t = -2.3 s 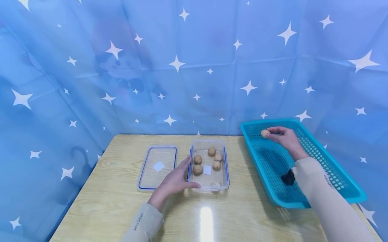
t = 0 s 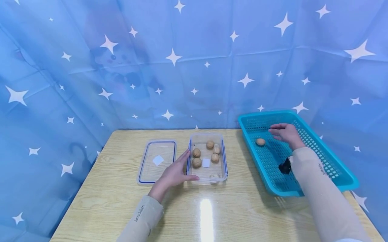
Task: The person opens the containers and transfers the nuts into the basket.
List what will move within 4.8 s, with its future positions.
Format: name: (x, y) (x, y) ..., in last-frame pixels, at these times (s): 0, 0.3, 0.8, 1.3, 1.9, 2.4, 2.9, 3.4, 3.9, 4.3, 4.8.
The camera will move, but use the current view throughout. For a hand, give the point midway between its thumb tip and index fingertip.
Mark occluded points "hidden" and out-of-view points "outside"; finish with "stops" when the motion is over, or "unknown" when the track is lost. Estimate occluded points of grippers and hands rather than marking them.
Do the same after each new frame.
right hand: (275, 127) (273, 120) (262, 113) (246, 114) (231, 124) (225, 132) (215, 143) (204, 154) (198, 165) (197, 170) (199, 167)

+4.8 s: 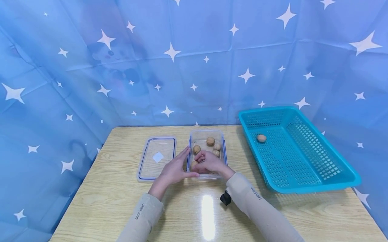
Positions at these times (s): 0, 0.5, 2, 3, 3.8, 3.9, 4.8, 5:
brown walnut: (195, 165) (195, 159) (245, 116) (268, 127) (272, 139) (272, 140) (270, 143) (271, 143)
right hand: (199, 164) (198, 158) (251, 113) (273, 125) (275, 135) (275, 136) (276, 136) (277, 132)

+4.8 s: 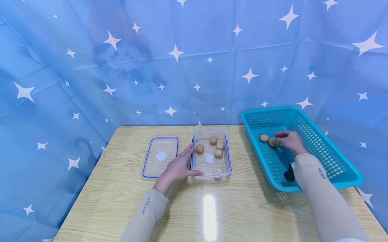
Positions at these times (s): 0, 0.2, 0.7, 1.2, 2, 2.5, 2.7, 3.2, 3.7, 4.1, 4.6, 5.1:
right hand: (279, 136) (279, 132) (278, 122) (270, 114) (238, 114) (223, 125) (219, 129) (210, 139) (206, 144) (205, 146) (204, 150) (204, 151)

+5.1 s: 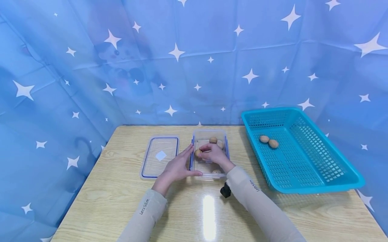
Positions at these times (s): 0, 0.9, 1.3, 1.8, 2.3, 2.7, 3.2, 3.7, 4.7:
brown walnut: (198, 153) (198, 154) (198, 155) (198, 152) (201, 146) (205, 139) (211, 129) (223, 121) (250, 115)
right hand: (204, 152) (203, 152) (203, 153) (203, 151) (207, 144) (210, 137) (217, 127) (229, 120) (257, 113)

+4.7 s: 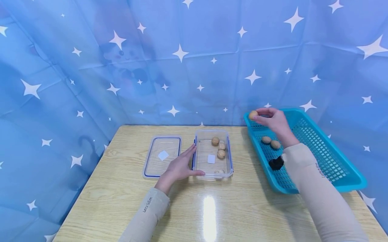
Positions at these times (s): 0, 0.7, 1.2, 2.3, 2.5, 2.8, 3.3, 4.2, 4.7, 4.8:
brown walnut: (253, 116) (265, 125) (263, 134) (261, 143) stops
right hand: (260, 113) (272, 123) (269, 132) (266, 143) (266, 144) (266, 144) (269, 142) (275, 130) (272, 125) (271, 123)

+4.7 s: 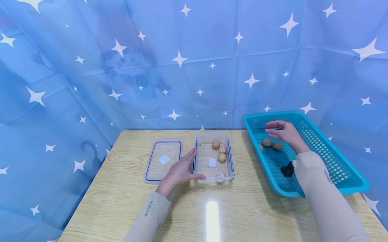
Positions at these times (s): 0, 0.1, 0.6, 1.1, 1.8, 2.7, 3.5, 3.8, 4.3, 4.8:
brown walnut: (216, 145) (216, 145) (216, 145) (216, 145) (216, 145) (216, 145) (201, 152) (201, 153) (201, 156) (201, 158)
right hand: (272, 127) (270, 126) (262, 120) (248, 118) (225, 127) (215, 140) (207, 151) (206, 152) (207, 154) (206, 157)

